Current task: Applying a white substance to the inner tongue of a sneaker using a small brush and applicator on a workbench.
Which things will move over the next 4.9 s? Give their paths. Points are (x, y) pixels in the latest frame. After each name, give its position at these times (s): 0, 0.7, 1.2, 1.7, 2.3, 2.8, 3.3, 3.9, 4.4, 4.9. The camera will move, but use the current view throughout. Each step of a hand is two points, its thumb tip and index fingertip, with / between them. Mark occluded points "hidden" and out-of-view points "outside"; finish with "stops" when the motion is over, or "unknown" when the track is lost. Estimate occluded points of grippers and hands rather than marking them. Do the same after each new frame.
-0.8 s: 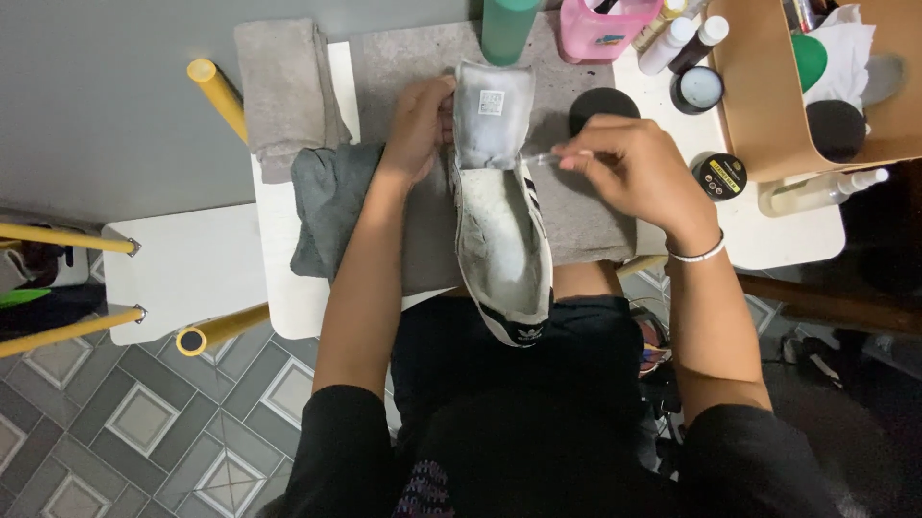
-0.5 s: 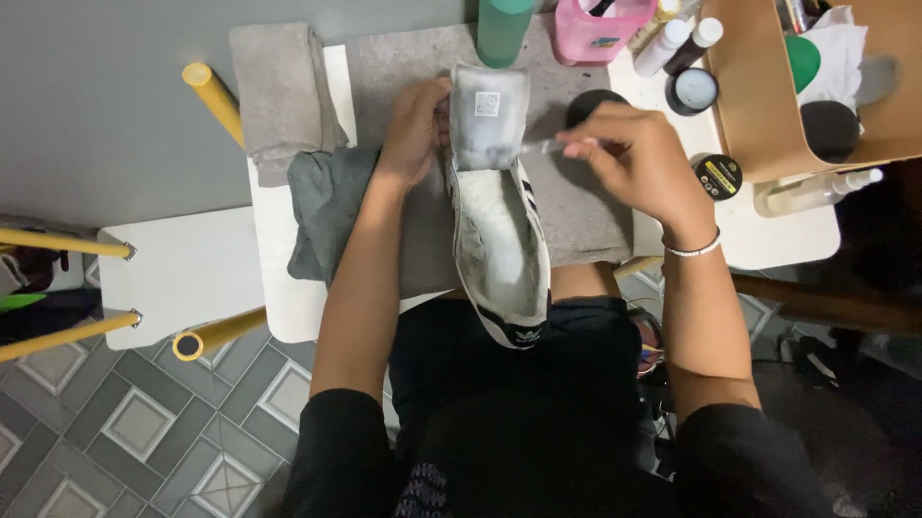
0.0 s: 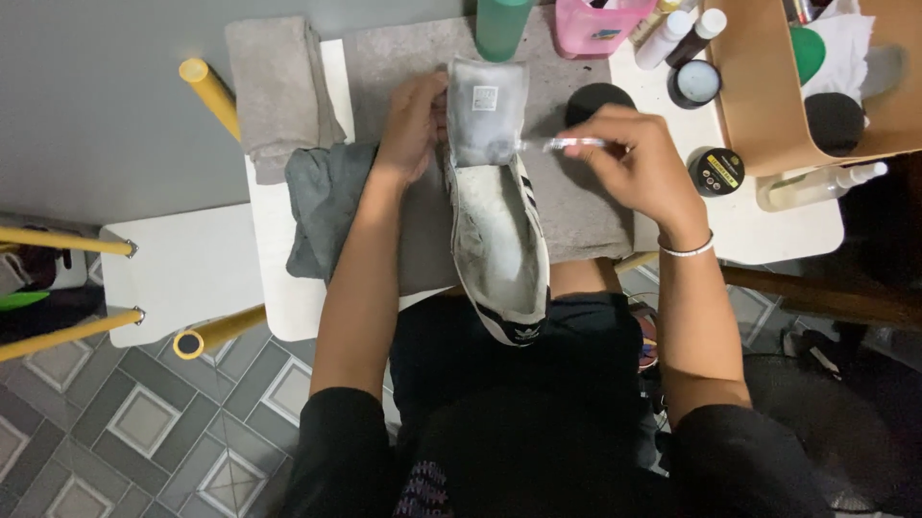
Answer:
small clear-handled brush: (550, 144) (554, 123) (555, 99) (540, 125) (668, 8) (609, 62) (554, 112) (531, 105) (517, 107) (514, 143)
left hand: (443, 76)/(458, 96) (444, 78)/(446, 102) (446, 78)/(449, 103) (445, 77)/(450, 98) (447, 75)/(450, 98) (442, 86)/(457, 98) (443, 77)/(447, 98) (445, 81)/(438, 109) stops
right hand: (571, 141)/(560, 135) (568, 136)/(560, 133) (570, 113)/(563, 108) (548, 127)/(538, 123) (671, 16)/(654, 35) outside/(663, 1) (562, 112)/(555, 106) (546, 119)/(541, 128) (527, 105)/(525, 109) (534, 132)/(526, 146)

